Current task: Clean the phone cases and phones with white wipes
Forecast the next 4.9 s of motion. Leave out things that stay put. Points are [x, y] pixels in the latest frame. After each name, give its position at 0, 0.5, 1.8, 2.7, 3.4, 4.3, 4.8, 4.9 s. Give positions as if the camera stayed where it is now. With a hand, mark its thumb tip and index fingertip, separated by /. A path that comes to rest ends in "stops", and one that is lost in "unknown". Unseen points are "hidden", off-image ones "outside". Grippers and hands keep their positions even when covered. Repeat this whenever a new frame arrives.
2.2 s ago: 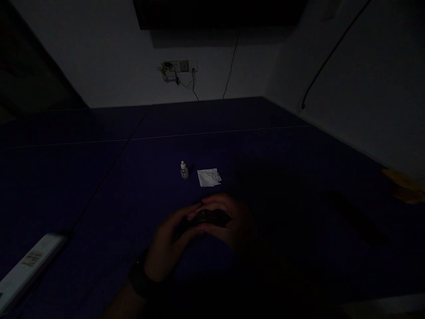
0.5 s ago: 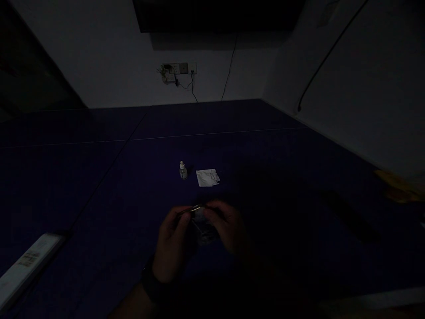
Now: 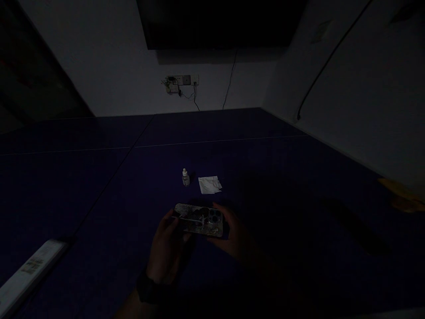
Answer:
patterned phone case with white interior: [199, 221] [201, 227] [199, 228] [202, 228] [202, 229] [201, 226] [210, 225] [209, 227]
light blue smartphone: [199, 221] [201, 227] [199, 228] [202, 228] [202, 229] [201, 226] [210, 225] [209, 227]
left hand: [178, 218]/[177, 209] [185, 248]/[183, 219] [185, 251]/[183, 219] [190, 257]/[192, 247] [165, 213]/[163, 196] stops
right hand: [210, 240]/[212, 204] [212, 245]/[203, 213] [214, 241]/[206, 213] [214, 220]/[206, 208] [228, 206]/[231, 192] [194, 223]/[200, 199] [208, 221]/[206, 206] [206, 221]/[206, 206]

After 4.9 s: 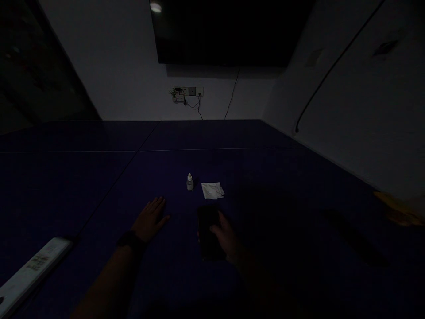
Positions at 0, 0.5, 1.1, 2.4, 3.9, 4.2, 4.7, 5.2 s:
patterned phone case with white interior: [211, 232] [208, 234] [210, 236] [206, 236] [206, 234] [202, 228] [206, 225] [205, 243]
light blue smartphone: [211, 232] [208, 234] [210, 236] [206, 236] [206, 234] [202, 228] [206, 225] [205, 243]
left hand: [168, 216]/[167, 200] [168, 217]/[167, 200] [168, 216]/[166, 201] [200, 252]/[198, 223] [203, 270]/[198, 224] [208, 255]/[204, 224] [194, 217]/[198, 216] [198, 244]/[204, 242]
right hand: [210, 225]/[209, 211] [209, 222]/[208, 211] [219, 223]/[215, 215] [221, 233]/[213, 228] [213, 237]/[212, 222] [207, 235]/[204, 220] [218, 231]/[212, 219] [211, 248]/[205, 242]

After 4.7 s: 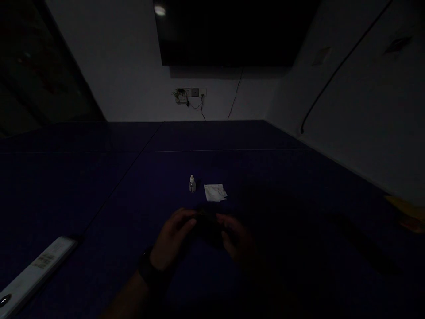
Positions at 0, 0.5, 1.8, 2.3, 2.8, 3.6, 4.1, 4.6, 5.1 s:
patterned phone case with white interior: [208, 227] [208, 245] [210, 269] [212, 272] [222, 257] [188, 247] [177, 232] [179, 229] [179, 228]
light blue smartphone: [208, 227] [208, 245] [210, 269] [212, 272] [225, 260] [243, 263] [221, 235] [217, 229] [216, 228]
left hand: [197, 220]/[200, 218] [200, 247]/[207, 245] [210, 293]/[215, 286] [217, 299]/[213, 293] [229, 273]/[226, 268] [193, 223]/[200, 228] [179, 215]/[173, 218] [177, 215]/[177, 204] [176, 216]/[177, 204]
right hand: [220, 233]/[214, 221] [213, 252]/[207, 245] [220, 297]/[213, 283] [217, 298]/[217, 286] unknown

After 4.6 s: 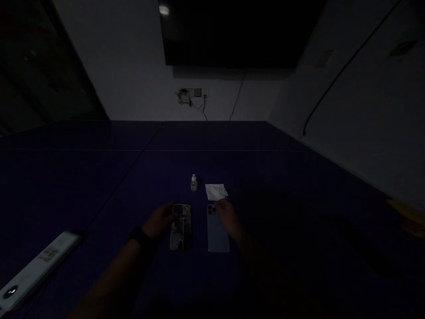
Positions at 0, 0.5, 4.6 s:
white wipe: [216, 191] [216, 191] [221, 184]
small clear bottle with white cap: [194, 183] [194, 183] [220, 169]
left hand: [179, 213]/[179, 203] [177, 214]/[178, 202] [222, 168]/[223, 170]
right hand: [214, 202]/[213, 206] [214, 204]/[212, 207] [217, 182]/[215, 181]

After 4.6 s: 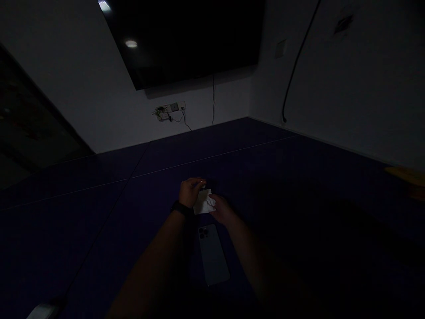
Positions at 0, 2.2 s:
small clear bottle with white cap: [200, 185] [185, 201]
left hand: [205, 181]/[207, 183] [186, 187]/[188, 187]

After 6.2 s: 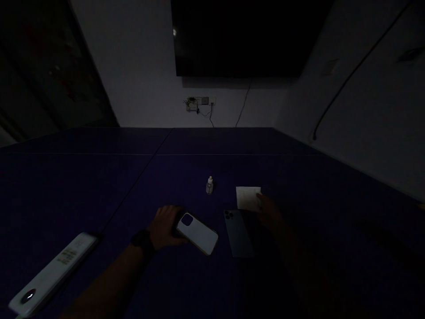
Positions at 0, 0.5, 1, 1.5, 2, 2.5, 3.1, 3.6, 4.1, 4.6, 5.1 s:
patterned phone case with white interior: [197, 234] [197, 223] [199, 225] stops
white wipe: hidden [251, 192] [248, 202] [234, 203] [188, 227] [187, 234] [192, 232] [193, 233] [189, 235] [189, 226] [186, 222]

